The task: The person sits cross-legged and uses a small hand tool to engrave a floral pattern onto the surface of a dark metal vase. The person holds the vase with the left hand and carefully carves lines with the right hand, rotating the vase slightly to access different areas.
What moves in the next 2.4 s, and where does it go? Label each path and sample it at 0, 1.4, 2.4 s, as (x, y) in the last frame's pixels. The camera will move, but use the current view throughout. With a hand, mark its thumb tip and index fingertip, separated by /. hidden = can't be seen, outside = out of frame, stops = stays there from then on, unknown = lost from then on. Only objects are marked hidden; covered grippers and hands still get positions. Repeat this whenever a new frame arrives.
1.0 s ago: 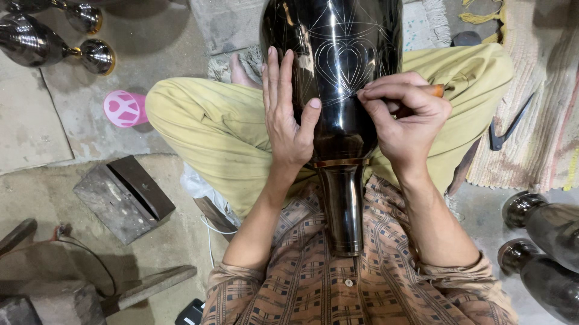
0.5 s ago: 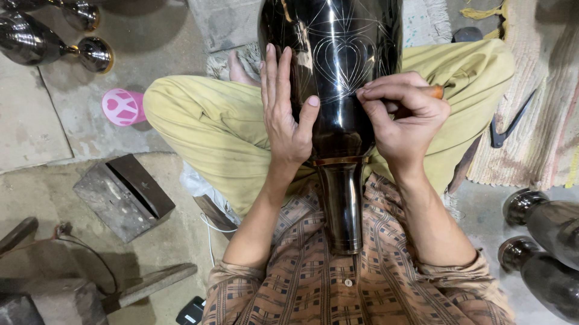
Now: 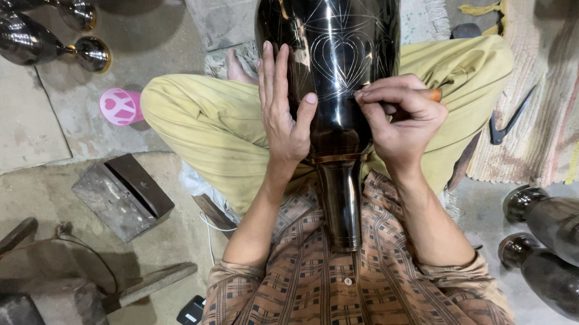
small engraving tool with orange handle: (409, 96) (409, 112) (407, 126)
right hand: (362, 95)/(366, 96) (363, 111)/(367, 114) (362, 126)/(367, 132)

